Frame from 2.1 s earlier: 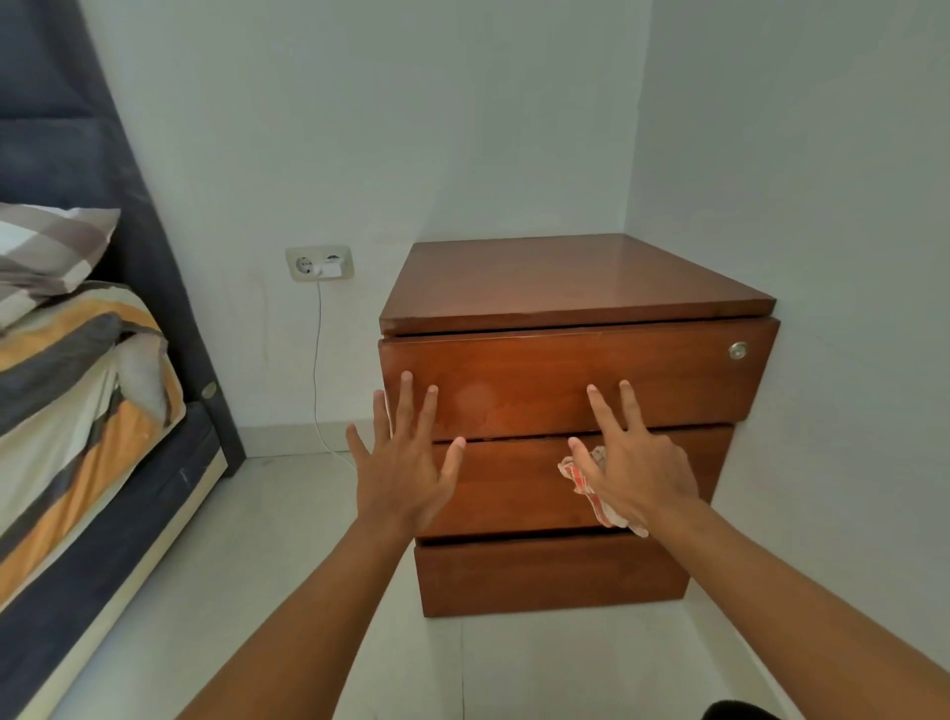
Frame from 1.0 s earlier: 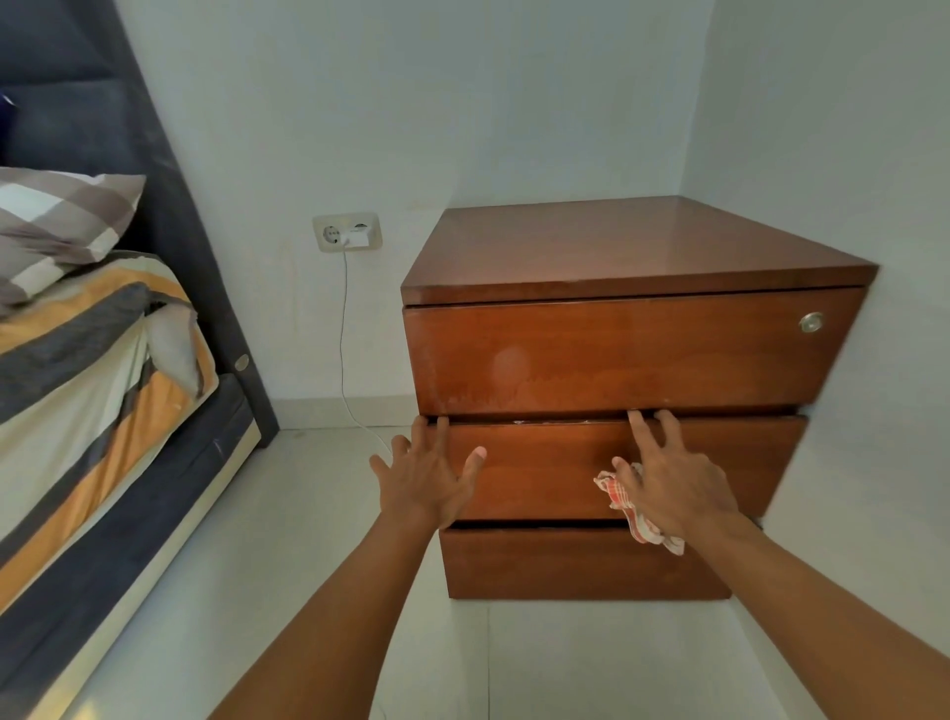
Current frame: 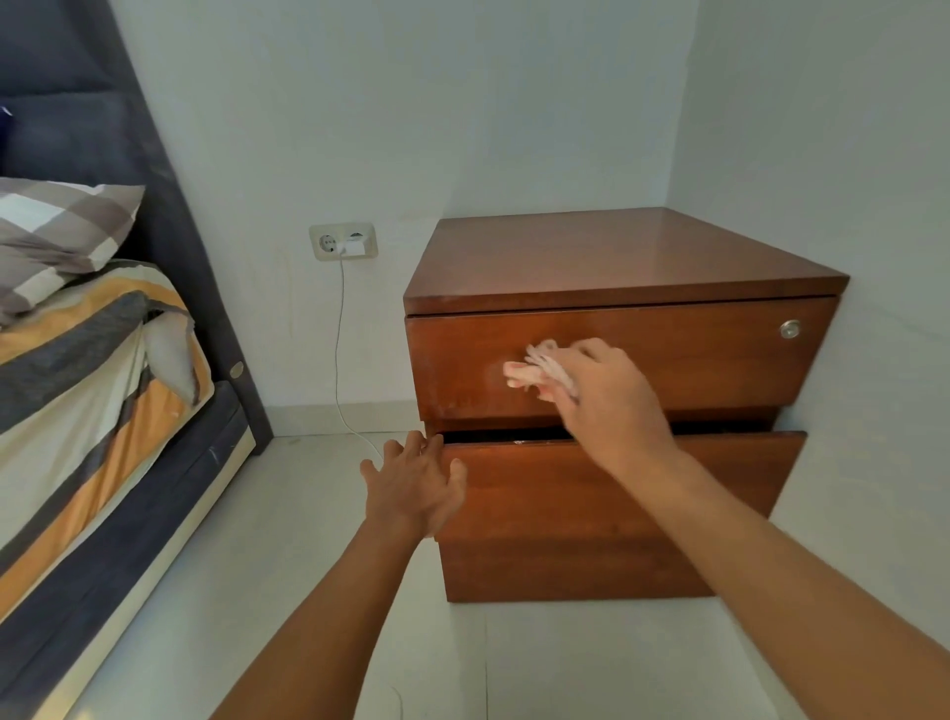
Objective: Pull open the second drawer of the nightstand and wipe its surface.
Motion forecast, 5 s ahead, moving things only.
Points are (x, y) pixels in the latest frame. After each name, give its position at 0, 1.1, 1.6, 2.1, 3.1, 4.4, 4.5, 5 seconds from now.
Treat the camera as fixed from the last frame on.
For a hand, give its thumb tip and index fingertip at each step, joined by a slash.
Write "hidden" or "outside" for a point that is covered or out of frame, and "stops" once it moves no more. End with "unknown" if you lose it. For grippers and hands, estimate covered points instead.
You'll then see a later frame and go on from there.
white and orange checked rag: (537, 371) (661, 453) (741, 443) (601, 436) (626, 454) (518, 491) (530, 497) (724, 507)
plain wooden drawer: (597, 487) (615, 488) (614, 483) (600, 489) (594, 507) (605, 507) stops
left hand: (460, 454)/(443, 439) (495, 454)/(464, 425) (490, 454)/(465, 425) (484, 464)/(468, 428) (488, 474)/(471, 435) (493, 483)/(470, 439) stops
right hand: (551, 379)/(546, 346) (677, 455)/(669, 425) (774, 462)/(752, 426) (625, 457)/(608, 418) (641, 479)/(646, 432) (500, 518)/(499, 480) (523, 521)/(520, 484) (724, 530)/(748, 487)

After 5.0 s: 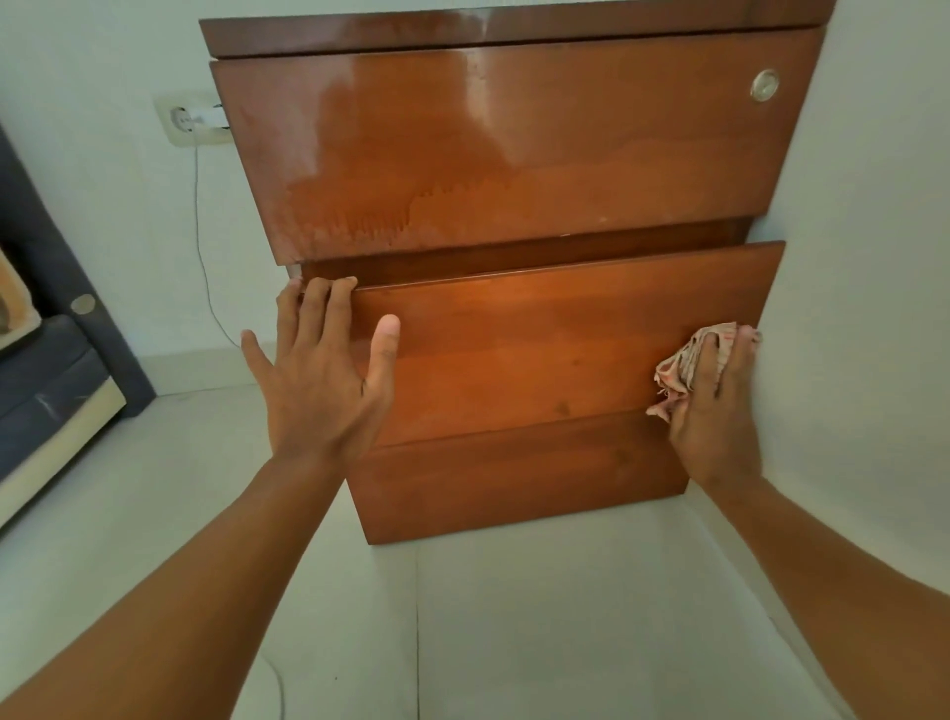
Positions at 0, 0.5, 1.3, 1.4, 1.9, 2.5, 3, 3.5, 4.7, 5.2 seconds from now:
white and orange checked rag: (690, 367) (509, 280) (718, 258) (709, 256) (551, 495) (547, 448) (535, 486) (532, 487) (486, 446) (660, 418)
plain wooden drawer: (549, 349) (529, 353) (536, 346) (537, 347) (536, 348) (533, 334) stops
left hand: (384, 315)/(352, 278) (389, 320)/(346, 277) (387, 318)/(346, 274) (390, 315)/(348, 273) (378, 515)/(356, 450) (405, 442)/(369, 381) (412, 471)/(378, 433) (422, 463)/(377, 433) (410, 475)/(401, 438) (428, 473)/(409, 437)
right hand: (692, 396)/(718, 335) (518, 305)/(501, 251) (729, 284)/(729, 231) (729, 261)/(715, 245) (547, 470)/(564, 396) (536, 402)/(559, 341) (530, 451)/(546, 402) (530, 449)/(547, 407) (478, 464)/(463, 432) (673, 431)/(663, 408)

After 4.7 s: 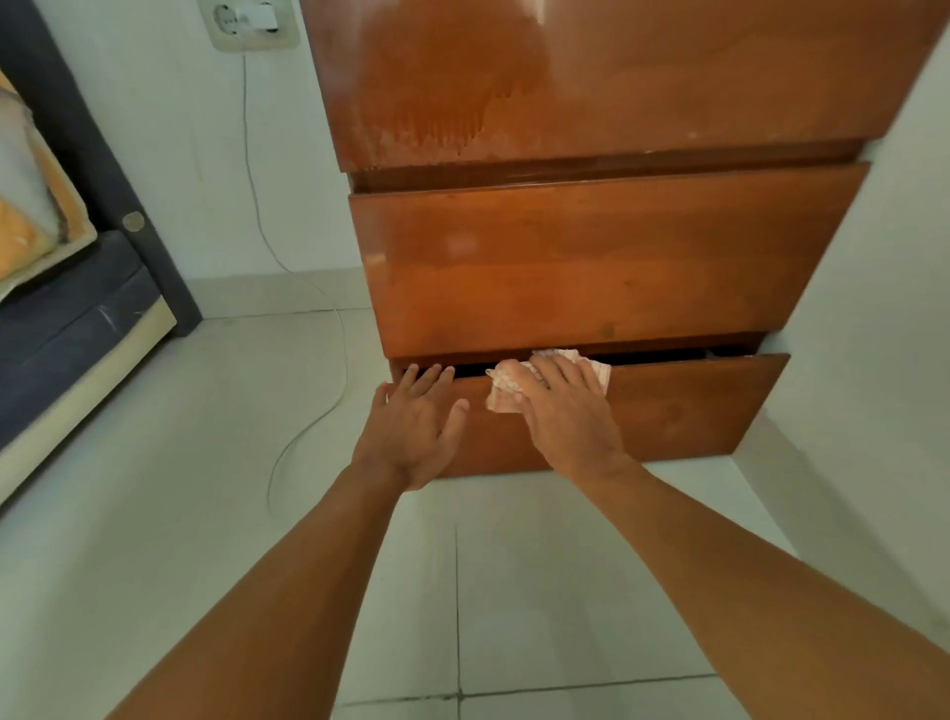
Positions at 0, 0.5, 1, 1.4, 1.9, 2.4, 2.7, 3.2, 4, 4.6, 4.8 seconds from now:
white and orange checked rag: (534, 379) (713, 365) (724, 417) (490, 384) (656, 369) (700, 376) (476, 422) (639, 418) (633, 411) (594, 427) (592, 423)
plain wooden drawer: (591, 413) (589, 414) (586, 421) (575, 417) (573, 415) (574, 417) (577, 419) (576, 417) (585, 420) (571, 404) (571, 401)
left hand: (461, 399)/(449, 365) (478, 399)/(457, 366) (449, 415)/(429, 371) (448, 424)/(430, 375) (460, 429)/(429, 376) (461, 426)/(429, 374) (454, 425)/(429, 372) (465, 424)/(429, 372) (472, 419)/(434, 376) (480, 420)/(447, 368) (480, 424)/(448, 371)
right hand: (524, 396)/(511, 364) (726, 379)/(718, 355) (726, 422)/(721, 389) (461, 418)/(473, 365) (636, 394)/(656, 346) (695, 400)/(721, 357) (455, 456)/(455, 406) (626, 436)/(652, 388) (647, 409)/(644, 363) (576, 419)/(599, 357) (576, 424)/(601, 362)

